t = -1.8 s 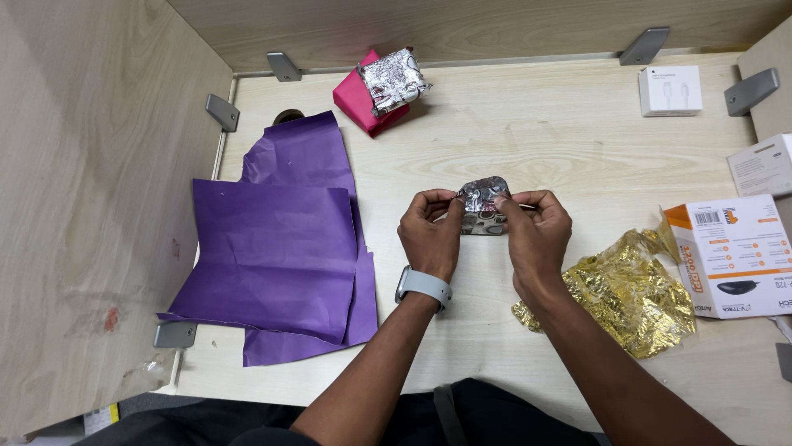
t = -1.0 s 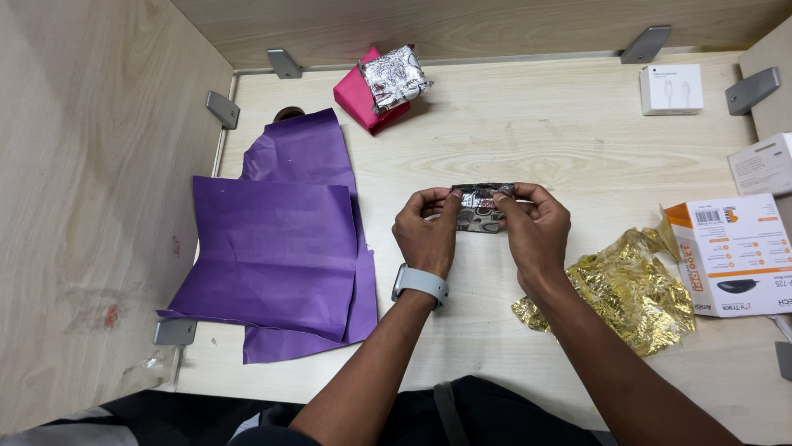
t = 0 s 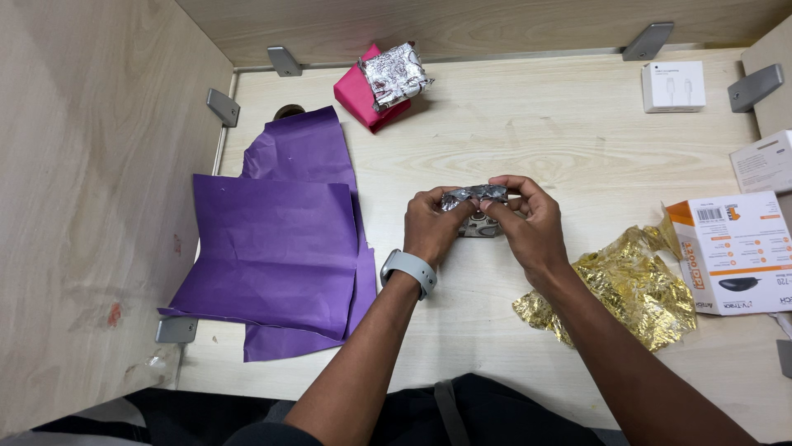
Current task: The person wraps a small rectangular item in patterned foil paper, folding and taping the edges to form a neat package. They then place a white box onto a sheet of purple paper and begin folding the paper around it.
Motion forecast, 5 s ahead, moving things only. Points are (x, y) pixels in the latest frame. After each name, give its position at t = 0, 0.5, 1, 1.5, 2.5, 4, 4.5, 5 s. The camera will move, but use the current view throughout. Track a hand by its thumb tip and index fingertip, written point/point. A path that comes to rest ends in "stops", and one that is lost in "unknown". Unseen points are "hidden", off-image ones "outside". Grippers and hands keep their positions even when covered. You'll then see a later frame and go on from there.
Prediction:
left hand: (475, 203)/(470, 202) (468, 203)/(471, 203) (466, 204)/(471, 208) (466, 200)/(471, 194) (464, 198)/(468, 194) (477, 212)/(472, 201) (479, 211)/(470, 195) (459, 198)/(452, 200)
right hand: (486, 205)/(489, 186) (487, 204)/(483, 200) (490, 205)/(483, 198) (497, 203)/(484, 192) (494, 202)/(484, 192) (486, 202)/(480, 196) (495, 196)/(502, 187) (496, 197)/(501, 189)

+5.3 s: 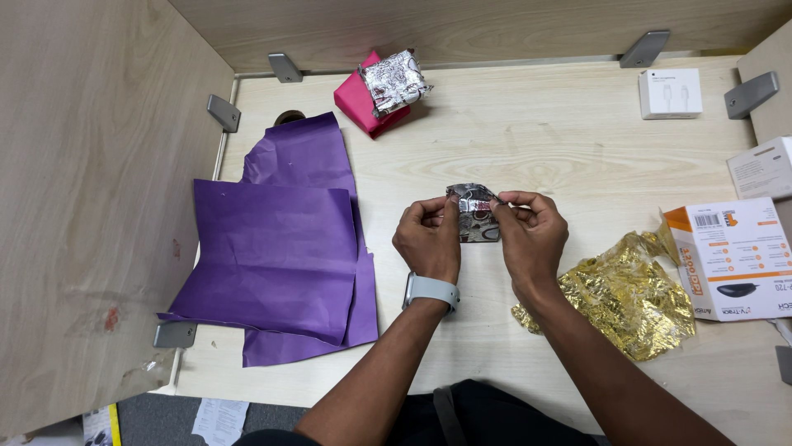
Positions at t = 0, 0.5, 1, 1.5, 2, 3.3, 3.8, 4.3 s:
small package in patterned silver foil: (475, 214) (477, 213) (476, 217) (476, 216) (475, 218) (474, 227) (474, 239) (474, 244)
left hand: (454, 200)/(448, 206) (471, 200)/(452, 194) (474, 206)/(466, 196) (475, 205)/(467, 199) (472, 206)/(471, 200) (475, 217)/(468, 203) (473, 217)/(463, 208) (471, 225)/(462, 220)
right hand: (494, 203)/(501, 198) (494, 202)/(501, 194) (493, 205)/(496, 195) (494, 202)/(497, 194) (490, 212)/(494, 194) (491, 212)/(485, 193) (488, 218)/(484, 206) (487, 224)/(481, 213)

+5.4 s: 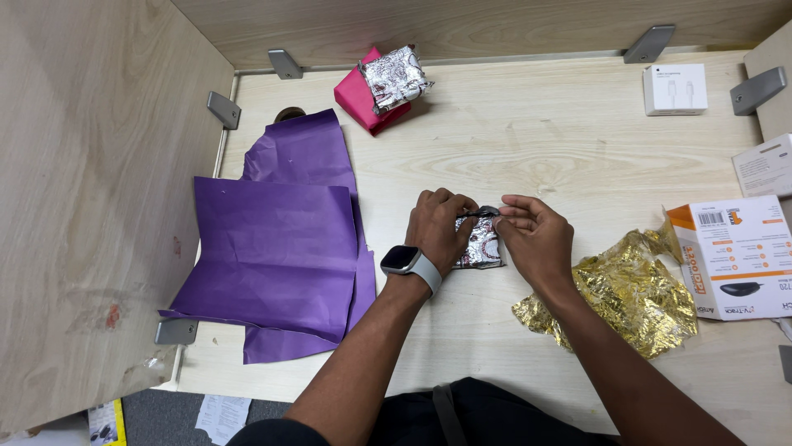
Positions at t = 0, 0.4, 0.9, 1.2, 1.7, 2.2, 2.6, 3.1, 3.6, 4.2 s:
left hand: (473, 220)/(471, 208) (475, 221)/(471, 209) (475, 222)/(472, 210) (474, 221)/(473, 207) (473, 219)/(478, 212) (479, 226)/(477, 218) (479, 237)/(479, 222) (475, 237)/(477, 228) (475, 238)/(468, 220) (445, 228)/(444, 216)
right hand: (497, 222)/(504, 201) (493, 212)/(498, 204) (491, 213)/(497, 198) (489, 226)/(492, 200) (497, 218)/(493, 212) (489, 229)/(490, 218) (488, 233)/(490, 222) (487, 234)/(493, 224) (483, 237)/(478, 222) (486, 241)/(473, 221)

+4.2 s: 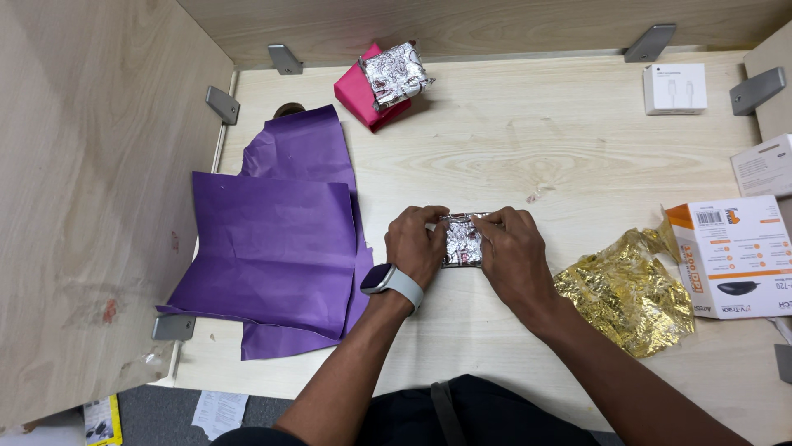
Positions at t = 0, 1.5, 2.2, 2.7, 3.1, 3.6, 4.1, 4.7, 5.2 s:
small package in patterned silver foil: (463, 240) (475, 240) (475, 239) (473, 243) (474, 248) (475, 251) (475, 254) (471, 245) (470, 238)
left hand: (444, 223)/(443, 212) (467, 229)/(466, 215) (467, 235)/(469, 223) (465, 251)/(462, 233) (466, 254)/(462, 231) (467, 258)/(461, 244) (469, 262)/(459, 244) (476, 277)/(461, 225) (480, 269)/(463, 222)
right hand: (485, 236)/(472, 216) (482, 232)/(487, 199) (481, 236)/(481, 221) (482, 239)/(474, 226) (452, 214)/(455, 210) (433, 219)/(438, 211) (432, 206)/(439, 209) (471, 189)/(475, 188) (478, 214)/(485, 210)

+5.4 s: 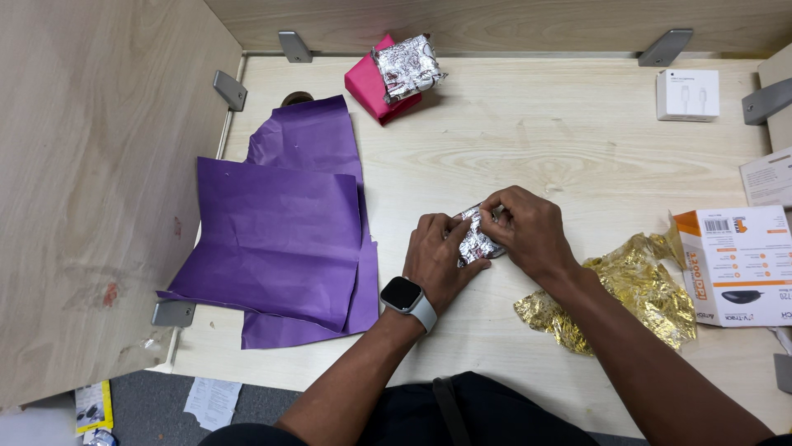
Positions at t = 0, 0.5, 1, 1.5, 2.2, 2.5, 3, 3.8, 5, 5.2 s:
small package in patterned silver foil: (474, 237) (471, 235) (472, 233) (474, 233) (478, 235) (476, 234) (476, 236) (474, 240) (472, 216) (471, 209)
left hand: (483, 266)/(469, 219) (485, 265)/(468, 222) (484, 267)/(472, 215) (484, 267)/(473, 222) (471, 226)/(467, 214) (471, 226)/(465, 216) (441, 226)/(434, 214) (447, 245)/(428, 232) (468, 218)/(431, 214) (463, 211)/(431, 207)
right hand: (480, 216)/(485, 210) (478, 224)/(480, 220) (479, 230)/(479, 220) (483, 241)/(482, 227) (484, 224)/(483, 210) (481, 226)/(477, 214) (499, 213)/(493, 203) (491, 240)/(502, 230) (478, 256)/(513, 195) (502, 219)/(531, 193)

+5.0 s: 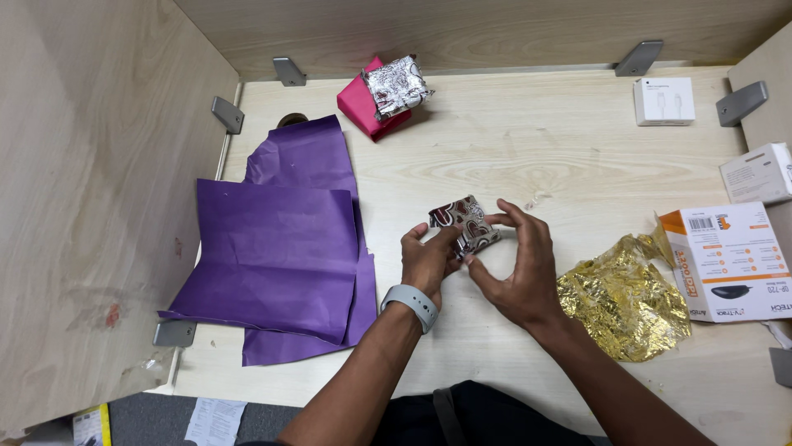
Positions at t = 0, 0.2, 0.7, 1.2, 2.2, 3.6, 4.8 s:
small package in patterned silver foil: (464, 225) (463, 219) (470, 193) (484, 174) (515, 87) (547, 85) (547, 85)
left hand: (460, 228)/(426, 225) (455, 221)/(426, 219) (466, 210)/(453, 208) (466, 206)/(449, 209) (473, 189)/(470, 188) (476, 228)/(479, 224) (465, 296)/(454, 260)
right hand: (471, 264)/(501, 204) (493, 227)/(520, 202) (483, 218)/(478, 221) (501, 198)/(495, 196) (530, 98)/(532, 108) (531, 195)/(531, 190) (480, 321)/(485, 292)

